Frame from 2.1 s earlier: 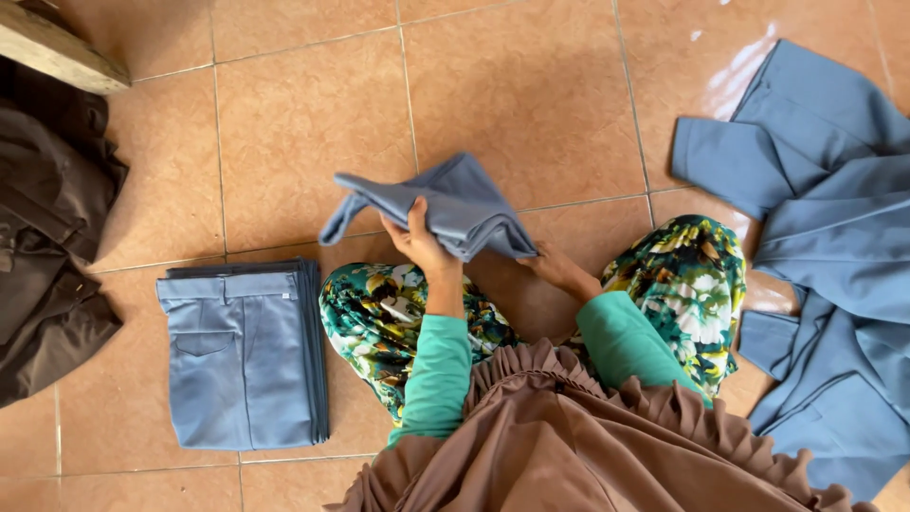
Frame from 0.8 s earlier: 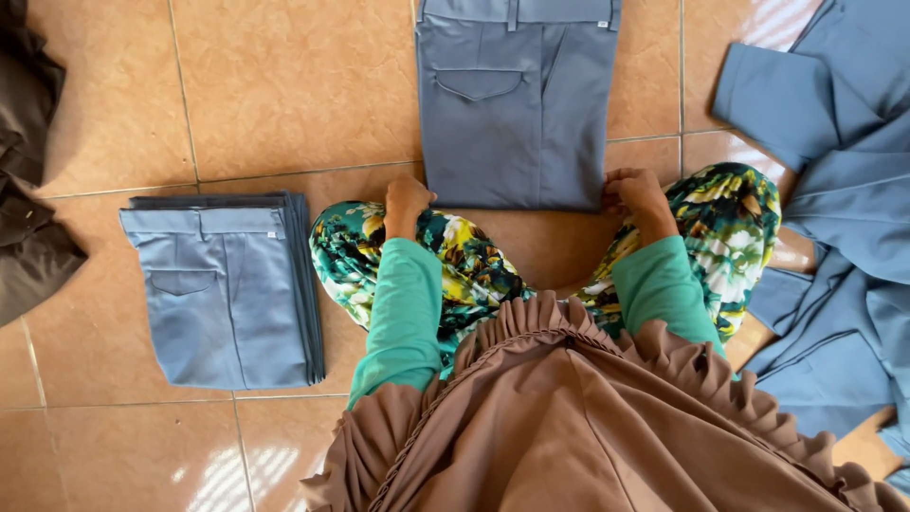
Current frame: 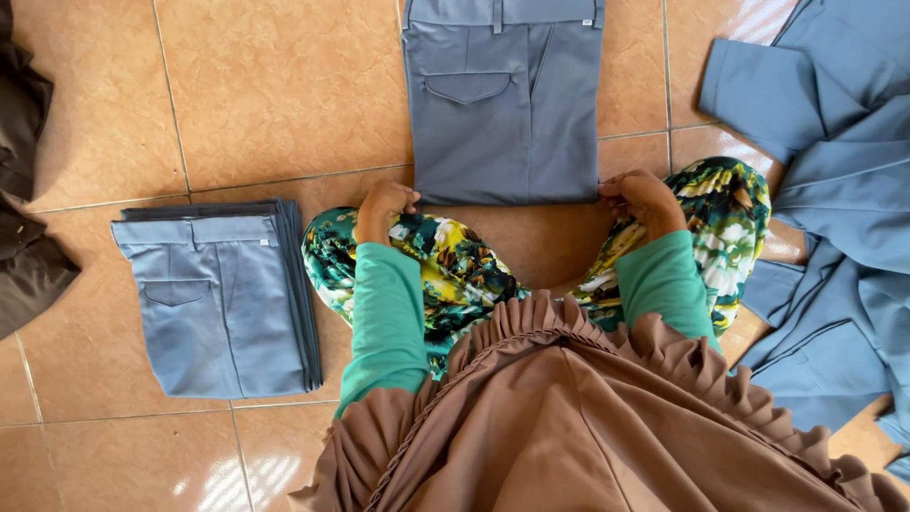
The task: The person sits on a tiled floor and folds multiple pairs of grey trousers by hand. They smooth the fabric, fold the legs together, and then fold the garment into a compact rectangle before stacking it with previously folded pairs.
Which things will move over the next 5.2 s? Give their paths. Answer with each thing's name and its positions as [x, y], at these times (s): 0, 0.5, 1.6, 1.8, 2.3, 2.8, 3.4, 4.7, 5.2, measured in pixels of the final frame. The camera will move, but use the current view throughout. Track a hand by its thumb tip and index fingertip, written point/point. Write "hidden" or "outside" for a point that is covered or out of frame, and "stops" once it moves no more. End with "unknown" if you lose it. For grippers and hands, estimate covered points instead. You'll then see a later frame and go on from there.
grey-blue trousers: [503, 102] [502, 105] [508, 108] [508, 108] [508, 108] [513, 110] [516, 108] [213, 307] [223, 300]
left hand: [416, 195]/[411, 194] [430, 194]/[419, 201] [460, 112]/[427, 87] [522, 106]/[508, 71] [455, 77]/[438, 47] [456, 131]/[410, 131] [464, 127]/[443, 134] [184, 324]/[158, 335] [199, 318]/[134, 323]
right hand: [595, 188]/[602, 187] [589, 195]/[598, 201] [544, 128]/[568, 94] [523, 100]/[541, 65] [529, 99]/[542, 63] [584, 102]/[621, 68] [577, 97]/[593, 98] [269, 305]/[291, 279] [283, 299]/[302, 266]

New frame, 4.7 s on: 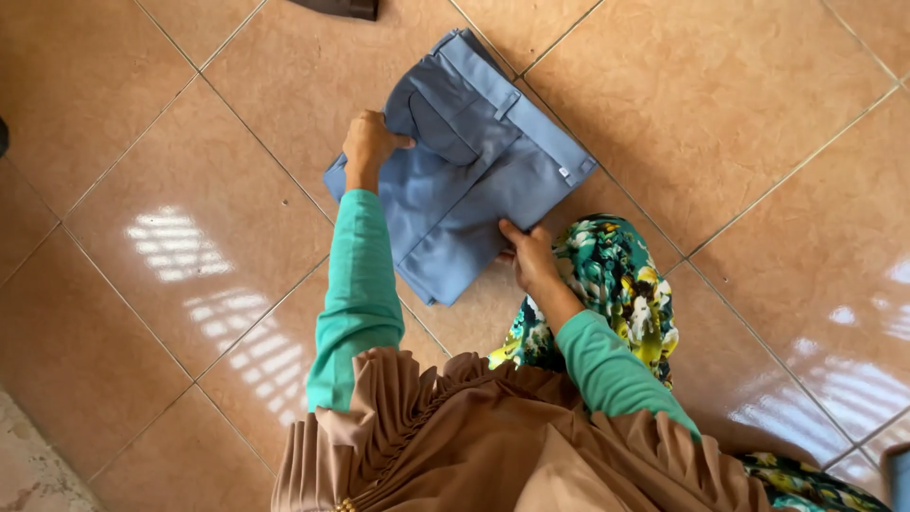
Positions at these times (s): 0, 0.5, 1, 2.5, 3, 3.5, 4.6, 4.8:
left hand: [416, 150]/[385, 131] [412, 150]/[376, 101] [525, 171]/[509, 141] [728, 245]/[735, 209] [758, 296]/[770, 264] outside outside outside
right hand: [498, 218]/[517, 213] [514, 227]/[539, 217] [531, 155]/[549, 123] [730, 239]/[768, 224] [787, 306]/[822, 301] outside outside outside

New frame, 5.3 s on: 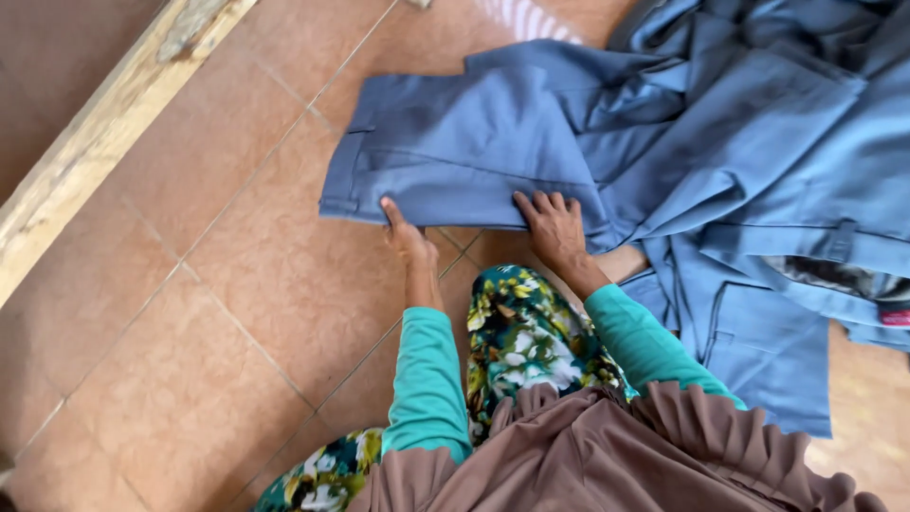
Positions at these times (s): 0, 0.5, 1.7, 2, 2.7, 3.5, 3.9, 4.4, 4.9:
grey-blue trousers: [533, 156] [450, 201] [329, 308] [315, 337] [235, 360] [310, 354] [306, 362] stops
left hand: [383, 198]/[388, 210] [323, 296]/[329, 302] [280, 366]/[315, 364] [234, 419]/[274, 404] [147, 447]/[173, 413] [358, 384]/[353, 380] [359, 402]/[357, 400] [347, 400]/[347, 402] [356, 393]/[349, 391]
right hand: [533, 219]/[517, 195] [434, 250]/[412, 243] [406, 314]/[402, 299] [433, 292]/[427, 289] [410, 263]/[395, 266] [458, 283]/[465, 267] [457, 294]/[460, 278] [473, 293]/[474, 273] [448, 281]/[466, 259]

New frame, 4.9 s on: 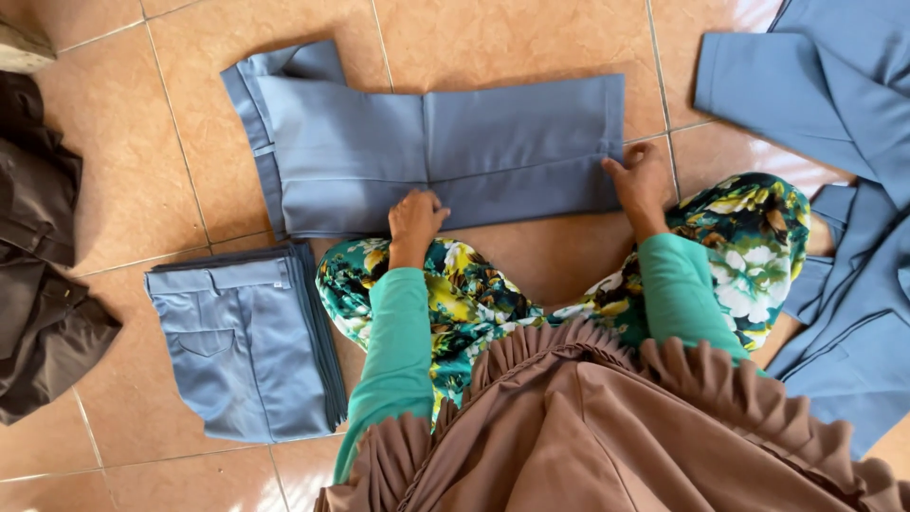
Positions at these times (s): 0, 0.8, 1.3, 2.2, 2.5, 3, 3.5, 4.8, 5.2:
grey-blue trousers: [429, 154] [436, 146] [436, 146] [436, 146] [436, 146] [436, 146] [444, 143] [457, 130] [453, 131]
left hand: [445, 212]/[438, 206] [534, 136]/[531, 103] [419, 111]/[401, 83] [525, 156]/[510, 128] [453, 152]/[425, 132] [474, 150]/[456, 125] [475, 169]/[452, 148] [462, 139]/[450, 144] [468, 167]/[448, 158]
right hand: [605, 160]/[635, 151] [534, 110]/[541, 79] [579, 98]/[598, 67] [547, 149]/[559, 117] [582, 140]/[600, 110] [588, 128]/[602, 96] [609, 131]/[639, 113] [562, 110]/[575, 86] [592, 116]/[606, 86]

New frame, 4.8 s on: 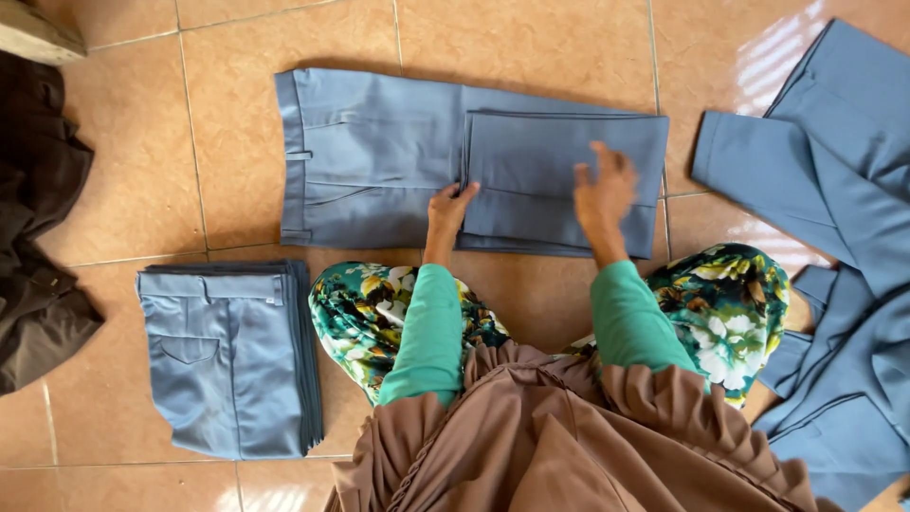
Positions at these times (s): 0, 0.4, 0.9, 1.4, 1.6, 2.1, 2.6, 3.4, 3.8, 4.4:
grey-blue trousers: [472, 171] [468, 172] [468, 176] [468, 176] [468, 176] [468, 176] [469, 176] [590, 177] [528, 171] [510, 178]
left hand: [476, 180]/[463, 182] [478, 206]/[460, 195] [531, 187]/[528, 161] [524, 164]/[512, 136] [533, 147]/[527, 116] [554, 175]/[545, 145] [500, 209]/[484, 181] [623, 233]/[619, 202] [509, 173]/[526, 180] [440, 221]/[424, 213]
right hand: [575, 167]/[590, 146] [603, 176]/[619, 149] [551, 174]/[557, 146] [592, 149]/[605, 121] [568, 139]/[574, 110] [562, 157]/[576, 128] [637, 172]/[669, 143] [677, 161]/[706, 106] [511, 179]/[537, 128] [570, 198]/[571, 176]

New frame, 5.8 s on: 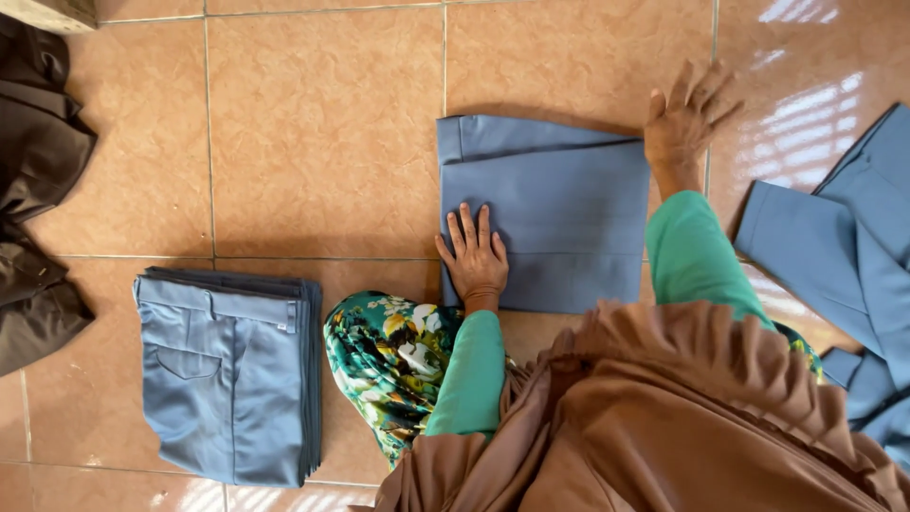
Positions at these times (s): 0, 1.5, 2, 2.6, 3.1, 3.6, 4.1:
grey-blue trousers: [543, 216] [539, 213] [541, 223] [538, 241] [491, 284] [518, 226] [547, 245]
left hand: [494, 232]/[484, 205] [468, 246]/[428, 224] [473, 259]/[447, 252] [490, 287]/[466, 276] [531, 269]/[488, 246] [570, 314]/[559, 280] [573, 288]/[565, 252]
right hand: [649, 90]/[683, 62] [522, 243]/[520, 214] [571, 259]/[573, 230] [606, 331]/[597, 273] [559, 336]/[557, 304] [579, 307]/[583, 286] [589, 267]/[604, 237]

